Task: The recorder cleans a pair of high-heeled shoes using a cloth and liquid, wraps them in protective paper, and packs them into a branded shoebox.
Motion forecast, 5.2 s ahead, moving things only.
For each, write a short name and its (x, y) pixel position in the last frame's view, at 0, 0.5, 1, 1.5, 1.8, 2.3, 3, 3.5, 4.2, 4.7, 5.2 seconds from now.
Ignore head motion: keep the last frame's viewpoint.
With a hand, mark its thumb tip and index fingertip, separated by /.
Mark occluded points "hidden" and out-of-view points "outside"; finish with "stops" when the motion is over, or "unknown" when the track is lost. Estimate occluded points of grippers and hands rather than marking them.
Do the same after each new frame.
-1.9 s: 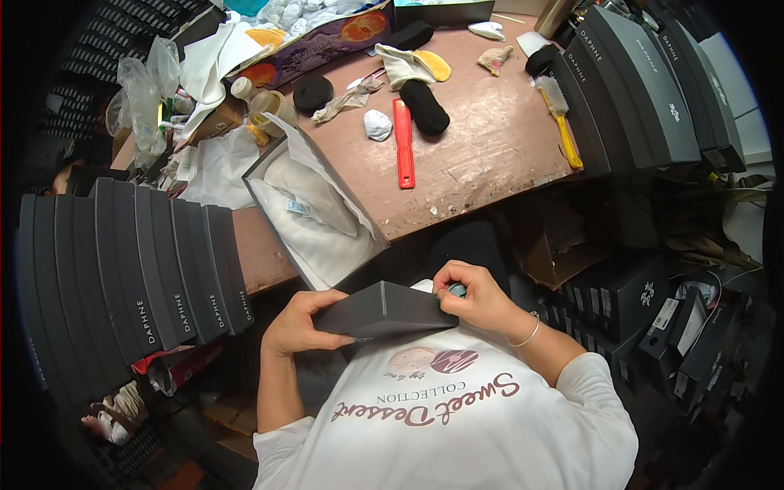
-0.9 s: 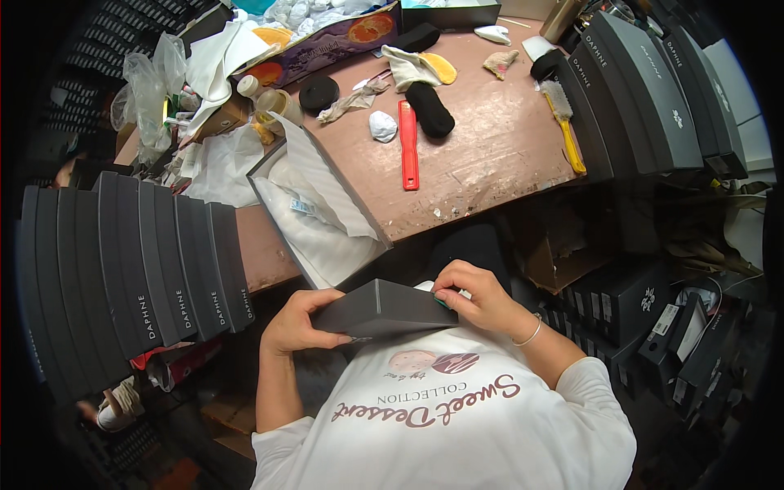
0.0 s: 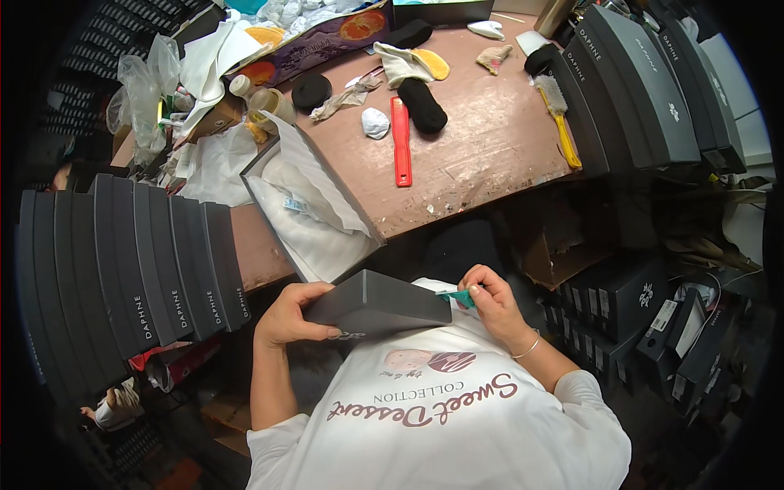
dark gray shoebox lid: (374, 305) (372, 304) (371, 305) (370, 303) (360, 305) (367, 311) (364, 309) (357, 306) (327, 313) (324, 310) (325, 306)
crumpled teal tape: (462, 298) (431, 287) (452, 293) (481, 293) (541, 266) (448, 294) (444, 302) (442, 298) (472, 255) (401, 291) (403, 279)
left hand: (334, 336)/(342, 301) (333, 334)/(342, 300) (334, 338)/(340, 300) (331, 335)/(338, 298) (321, 333)/(326, 298) (325, 341)/(329, 307) (324, 338)/(327, 304) (314, 327)/(318, 294) (286, 329)/(287, 285) (282, 319)/(287, 279) (283, 314)/(291, 273)
right hand: (473, 286)/(469, 289) (445, 297)/(436, 275) (458, 291)/(458, 291) (488, 282)/(483, 286) (539, 257)/(531, 256) (439, 297)/(440, 296) (445, 286)/(441, 294) (431, 294)/(429, 295) (463, 251)/(460, 252) (404, 296)/(396, 284) (399, 283)/(397, 282)

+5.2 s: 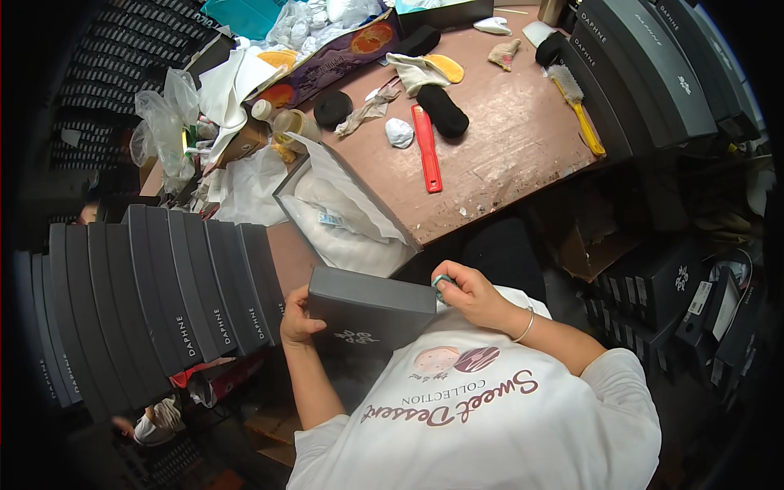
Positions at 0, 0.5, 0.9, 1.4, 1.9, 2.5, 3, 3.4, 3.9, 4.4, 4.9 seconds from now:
dark gray shoebox lid: (366, 315) (344, 317) (346, 317) (341, 319) (345, 318) (326, 325) (327, 319) (332, 314) (335, 319) (333, 314) (342, 313)
crumpled teal tape: (441, 283) (435, 274) (412, 286) (391, 304) (403, 328) (433, 264) (364, 334) (371, 329) (412, 278) (381, 334) (398, 300)
left hand: (326, 324)/(331, 285) (307, 319)/(313, 273) (309, 322)/(315, 274) (280, 333)/(292, 280) (283, 340)/(292, 276) (253, 332)/(281, 287) (260, 324)/(288, 280) (266, 320)/(293, 277) (271, 323)/(298, 279) (269, 318)/(296, 276) (273, 311)/(296, 275)
right hand: (437, 287)/(436, 286) (442, 276)/(432, 268) (412, 288)/(410, 277) (396, 320)/(393, 294) (411, 330)/(401, 323) (431, 265)/(426, 268) (370, 340)/(359, 328) (381, 331)/(372, 322) (409, 275)/(406, 282) (389, 339)/(382, 329) (393, 311)/(393, 305)

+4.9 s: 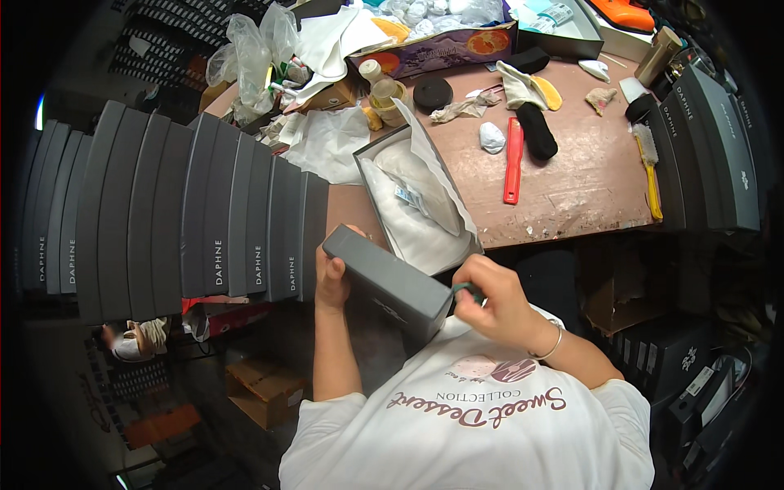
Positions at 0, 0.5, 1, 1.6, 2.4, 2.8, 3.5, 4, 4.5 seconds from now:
dark gray shoebox lid: (386, 289) (366, 291) (296, 198) (341, 160) (341, 160) (341, 160) (325, 159) (304, 179) (282, 178)
crumpled teal tape: (467, 290) (508, 280) (536, 250) (488, 271) (482, 277) (583, 282) (660, 284) (616, 306) (602, 300)
left hand: (336, 264)/(361, 236) (300, 264)/(328, 237) (278, 146)/(249, 136) (485, 273)/(485, 257) (473, 256)/(486, 258) (544, 278)/(548, 273) (330, 195)/(325, 194) (281, 217)/(282, 218) (258, 223)/(257, 221)
right hand: (458, 299)/(461, 293) (513, 276)/(504, 278) (549, 248)/(533, 241) (523, 271)/(490, 264) (538, 258)/(515, 248) (603, 280)/(597, 275) (665, 289)/(665, 290) (619, 304)/(621, 306) (595, 313)/(597, 310)

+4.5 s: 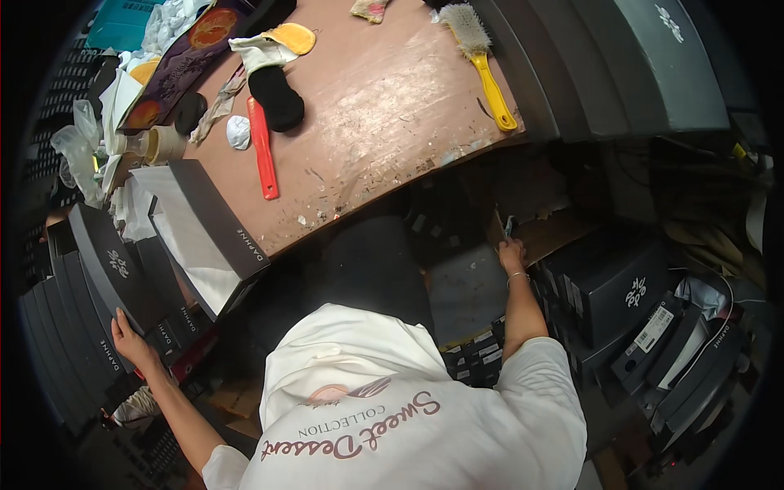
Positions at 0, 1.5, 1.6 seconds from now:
dark gray shoebox lid: (115, 268) (219, 214) (221, 213)
left hand: (117, 312)/(120, 307) (205, 270)/(211, 258) (206, 269)/(216, 258)
right hand: (504, 244)/(506, 239) (221, 217)/(233, 182) (223, 213)/(238, 181)

